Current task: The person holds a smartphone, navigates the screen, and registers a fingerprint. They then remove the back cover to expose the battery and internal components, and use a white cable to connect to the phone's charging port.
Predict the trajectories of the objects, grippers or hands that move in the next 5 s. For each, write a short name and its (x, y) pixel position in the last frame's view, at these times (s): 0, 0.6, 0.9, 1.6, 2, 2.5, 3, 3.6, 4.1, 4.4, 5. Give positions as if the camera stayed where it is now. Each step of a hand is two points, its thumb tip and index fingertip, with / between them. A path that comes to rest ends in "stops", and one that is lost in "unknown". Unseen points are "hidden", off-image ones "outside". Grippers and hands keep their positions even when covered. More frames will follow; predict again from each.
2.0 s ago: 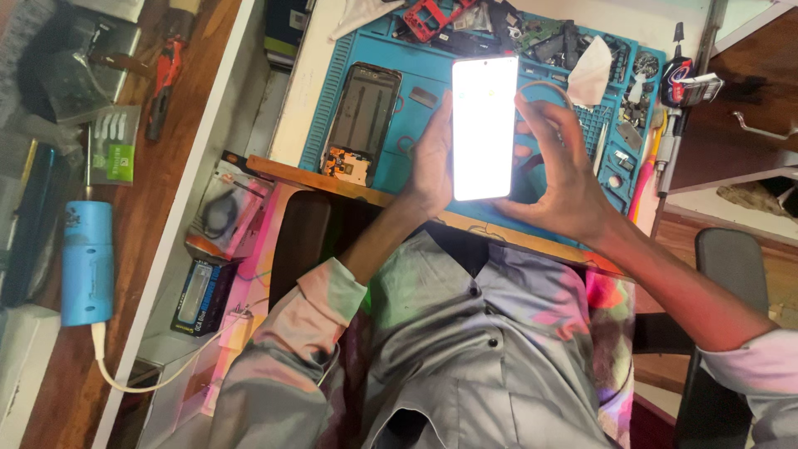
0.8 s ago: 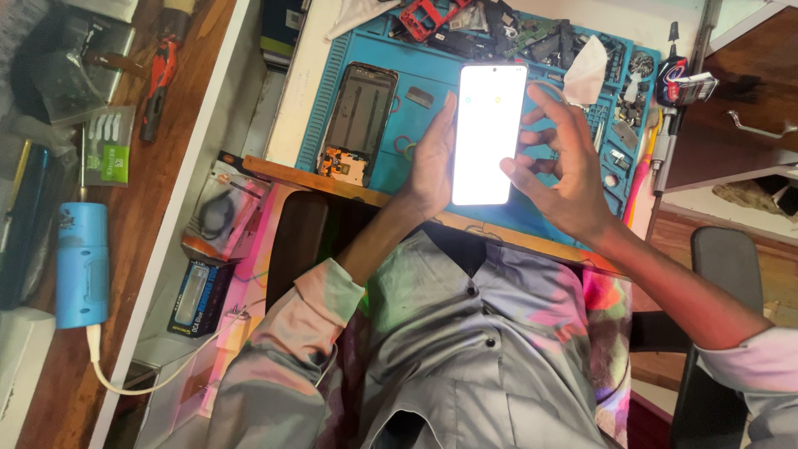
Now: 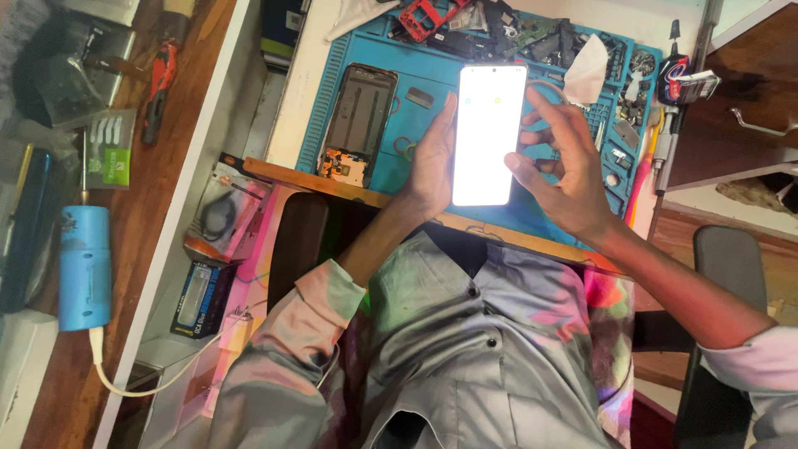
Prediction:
smartphone: (487, 135) (491, 136) (505, 145) (500, 143) (502, 143) (490, 136) (485, 132) (492, 138) (493, 138) (504, 149) (499, 146)
left hand: (447, 97)/(508, 96) (449, 95)/(503, 92) (464, 113)/(522, 117) (457, 105)/(513, 105) (461, 105)/(526, 108) (446, 99)/(499, 98) (442, 94)/(510, 96) (451, 98)/(517, 101) (453, 96)/(507, 98) (466, 106)/(530, 110) (458, 102)/(515, 110)
right hand: (508, 163)/(528, 94) (510, 159)/(531, 93) (499, 161)/(546, 102) (514, 152)/(538, 101) (491, 169)/(539, 101) (513, 163)/(536, 98) (499, 182)/(522, 97) (496, 177)/(530, 92) (517, 154)/(537, 88) (532, 141)/(536, 107) (526, 148)/(530, 107)

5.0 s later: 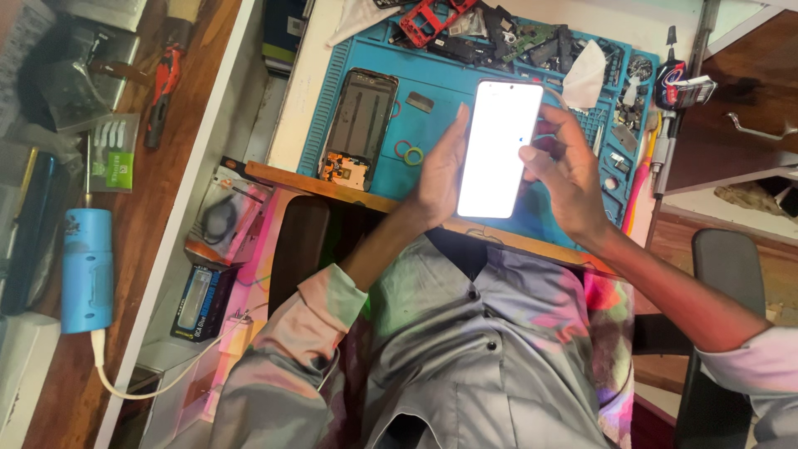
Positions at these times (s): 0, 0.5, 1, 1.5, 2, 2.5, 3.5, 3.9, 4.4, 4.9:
smartphone: (499, 150) (488, 142) (493, 146) (496, 146) (496, 145) (497, 147) (455, 123) (455, 124) (442, 122) (443, 122)
left hand: (458, 107)/(514, 114) (446, 102)/(515, 107) (454, 109)/(515, 113) (459, 112)/(510, 111) (456, 114)/(493, 106) (458, 117)/(500, 106) (406, 92)/(480, 90) (405, 92)/(478, 89) (392, 101)/(463, 93) (395, 100)/(465, 91)
right hand: (525, 152)/(529, 111) (498, 208)/(523, 96) (487, 196)/(512, 108) (487, 198)/(502, 116) (488, 195)/(497, 120) (495, 188)/(507, 112) (487, 184)/(475, 173) (486, 190)/(483, 170) (486, 184)/(476, 170) (487, 183)/(467, 178)

